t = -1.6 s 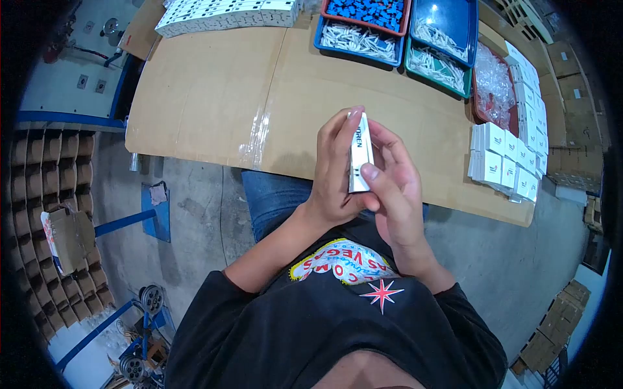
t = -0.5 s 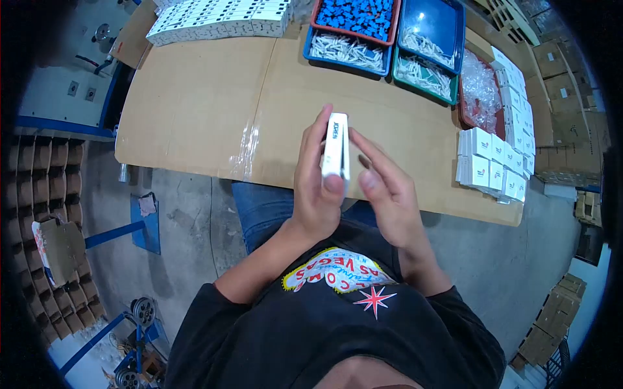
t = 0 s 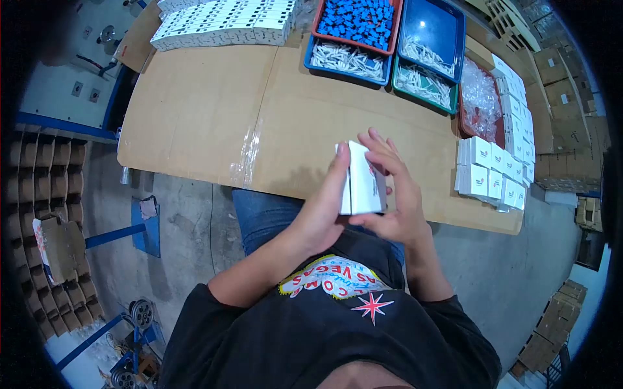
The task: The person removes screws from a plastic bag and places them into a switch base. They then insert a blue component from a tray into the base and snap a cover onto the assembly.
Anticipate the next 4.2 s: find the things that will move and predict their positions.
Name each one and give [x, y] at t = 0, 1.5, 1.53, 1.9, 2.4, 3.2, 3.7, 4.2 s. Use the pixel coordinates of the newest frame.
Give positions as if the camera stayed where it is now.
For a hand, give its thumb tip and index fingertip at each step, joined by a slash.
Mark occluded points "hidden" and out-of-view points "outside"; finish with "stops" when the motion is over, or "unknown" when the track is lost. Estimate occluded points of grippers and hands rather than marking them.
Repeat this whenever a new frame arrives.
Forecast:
white square switch base: [346, 181] [361, 189] [358, 186] [330, 149] [317, 148] [323, 136] stops
white square switch cover: [367, 179] [432, 164] [443, 158] [392, 165] [380, 157] [378, 147] stops
left hand: [337, 141]/[375, 150] [341, 155]/[377, 161] [339, 153]/[375, 158] [326, 134]/[321, 120] [319, 168]/[299, 126] [332, 155]/[305, 113] stops
right hand: [347, 221]/[364, 151] [463, 179]/[432, 139] [469, 169]/[438, 136] [392, 162]/[399, 138] [376, 155]/[381, 136] [394, 143]/[402, 132] [380, 146]/[389, 126] [329, 204]/[320, 217]

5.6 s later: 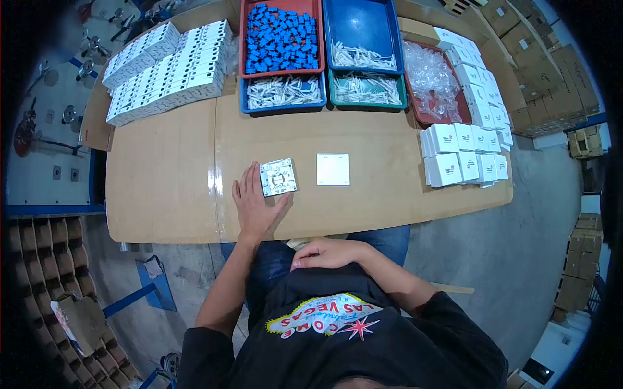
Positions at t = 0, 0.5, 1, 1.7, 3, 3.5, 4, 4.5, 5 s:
small clear plastic bag: hidden hidden [431, 57] [412, 92] [293, 206] [300, 203] [299, 202] [289, 204] [287, 207]
left hand: [287, 195]/[257, 166] [286, 194]/[257, 164] [285, 193]/[255, 163] [279, 192]/[243, 166] [276, 206]/[282, 204] [287, 208]/[291, 206] [288, 209]/[289, 207] [291, 211]/[293, 206] [295, 215]/[296, 208]
right hand: [297, 265]/[297, 271] [385, 103]/[379, 101] [427, 50]/[433, 71] [423, 99]/[414, 90] [306, 209]/[307, 213] [318, 198]/[316, 198] [322, 190]/[326, 186] [301, 215]/[300, 205] [304, 214]/[299, 206]

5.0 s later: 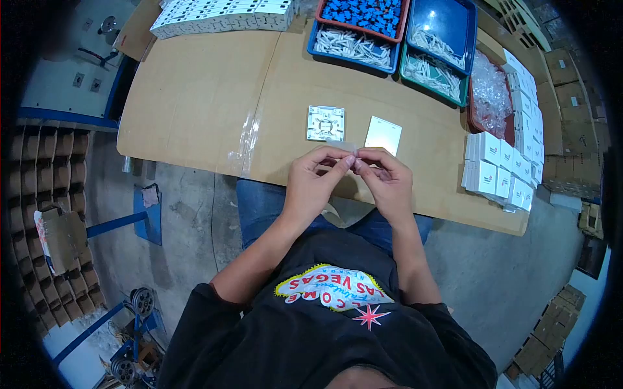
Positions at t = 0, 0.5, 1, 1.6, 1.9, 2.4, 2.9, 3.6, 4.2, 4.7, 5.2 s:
small clear plastic bag: [344, 151] [351, 159] [347, 161] [346, 157] [351, 159] [355, 160] [355, 155] [303, 130] [299, 127] [298, 128] [308, 138]
small metal screw: hidden hidden hidden hidden hidden hidden hidden hidden hidden [363, 48] [343, 111]
left hand: [351, 161]/[352, 155] [345, 150]/[353, 157] [347, 156]/[343, 149] [346, 148]/[339, 144] [351, 150]/[345, 146] [350, 148]/[352, 149] [362, 157]/[356, 129] [315, 130]/[308, 118] [313, 128]/[302, 117] [313, 129]/[300, 114] [301, 129]/[316, 122]
right hand: [358, 164]/[356, 154] [371, 158]/[369, 149] [359, 166]/[365, 150] [368, 164]/[360, 155] [371, 161]/[363, 152] [369, 165]/[366, 157] [371, 159]/[369, 154] [391, 85]/[387, 84] [364, 51]/[363, 47] [362, 49]/[364, 43] [351, 111]/[350, 101]

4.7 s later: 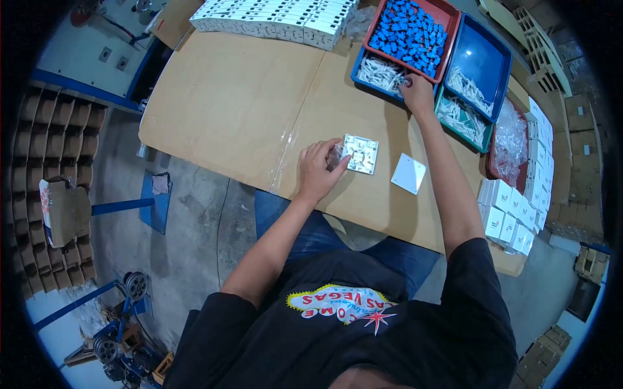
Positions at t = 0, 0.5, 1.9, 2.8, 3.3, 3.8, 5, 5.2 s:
small clear plastic bag: [335, 156] [349, 172] [366, 197] [355, 187] [354, 175] [368, 194] [363, 208] [363, 208]
small metal screw: [403, 83] [385, 153] [361, 208] [351, 200] [350, 188] [362, 205] [356, 218] [355, 217]
white plastic wall anchor: hidden hidden hidden [473, 88] [451, 108] [382, 178] [368, 192] [369, 209]
left hand: [349, 160]/[339, 143] [345, 164]/[357, 157] [362, 184]/[380, 179] [345, 173]/[366, 175] [338, 155]/[367, 159] [357, 176]/[379, 175] [357, 182]/[378, 193] [356, 182]/[376, 193]
right hand: [403, 84]/[405, 78] [393, 155]/[392, 145] [403, 175]/[388, 168] [474, 90]/[474, 84] [455, 110]/[455, 102] [391, 180]/[391, 166] [377, 201]/[379, 199] [375, 198]/[379, 200]

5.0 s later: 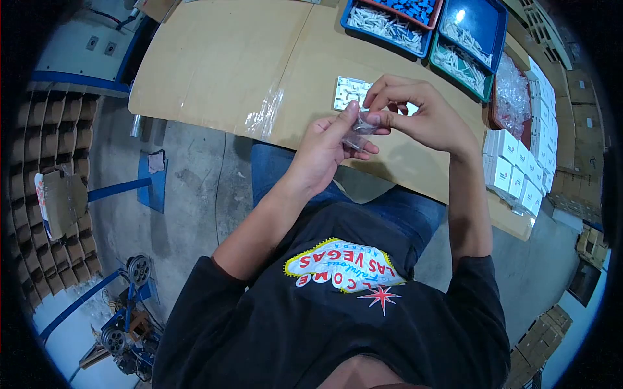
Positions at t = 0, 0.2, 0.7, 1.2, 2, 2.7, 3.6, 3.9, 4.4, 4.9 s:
small clear plastic bag: [359, 131] [359, 133] [359, 130] [359, 129] [350, 115] [340, 114] [362, 123] [358, 133] [348, 137] [352, 137]
small metal screw: [352, 145] [351, 146] [350, 147] [354, 143] [343, 131] [334, 129] hidden hidden hidden hidden
white plastic wall anchor: [363, 111] [366, 136] [352, 143] [356, 140] [343, 127] [334, 125] [355, 137] [351, 146] [344, 150] [350, 149]
small metal screw: hidden hidden hidden hidden hidden [399, 31] [370, 113] [362, 126] hidden hidden
left hand: [350, 102]/[375, 118] [349, 104]/[373, 119] [350, 102]/[371, 121] [353, 104]/[372, 123] [341, 95]/[366, 106] [326, 93]/[357, 100] [351, 99]/[380, 109] [350, 112]/[372, 124] [342, 111]/[364, 126] [346, 111]/[369, 122]
right hand: [373, 120]/[376, 120] [372, 117]/[376, 123] [370, 114]/[364, 119] [368, 116]/[368, 134] [403, 46]/[401, 40] [401, 32]/[405, 31] [386, 110]/[383, 102] [374, 126]/[372, 123] [362, 131]/[356, 133] [360, 132]/[360, 137]

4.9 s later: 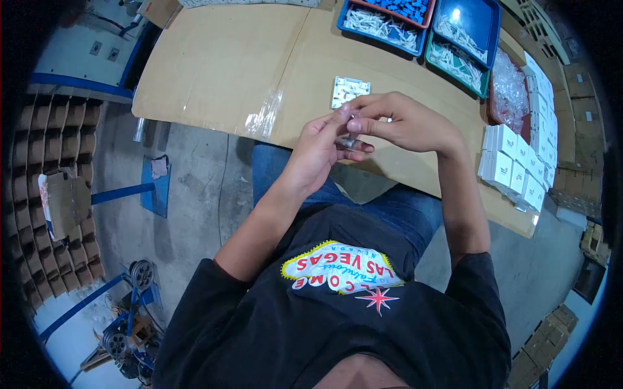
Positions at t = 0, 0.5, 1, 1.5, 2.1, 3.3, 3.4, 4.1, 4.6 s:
small clear plastic bag: [348, 131] [351, 128] [361, 125] [357, 119] [356, 105] [353, 112] [353, 113] [353, 109] [350, 97]
white plastic wall anchor: [346, 143] [345, 138] [354, 135] [350, 128] [350, 116] [346, 124] [346, 124] [347, 121] [348, 110]
white plastic wall anchor: hidden hidden hidden [458, 31] [402, 74] [359, 98] [358, 99] [350, 98] [342, 100]
left hand: [341, 106]/[364, 117] [345, 107]/[365, 116] [356, 108]/[373, 115] [351, 101]/[370, 109] [346, 83]/[371, 94] [345, 88]/[368, 105] [346, 89]/[368, 106] [343, 86]/[366, 102] [335, 79]/[364, 89]
right hand: [354, 124]/[355, 130] [416, 75]/[411, 72] [468, 39]/[469, 38] [455, 29]/[458, 29] [409, 73]/[403, 63] [373, 100]/[373, 93] [372, 100]/[371, 94] [362, 94]/[354, 96] [357, 82]/[346, 85]

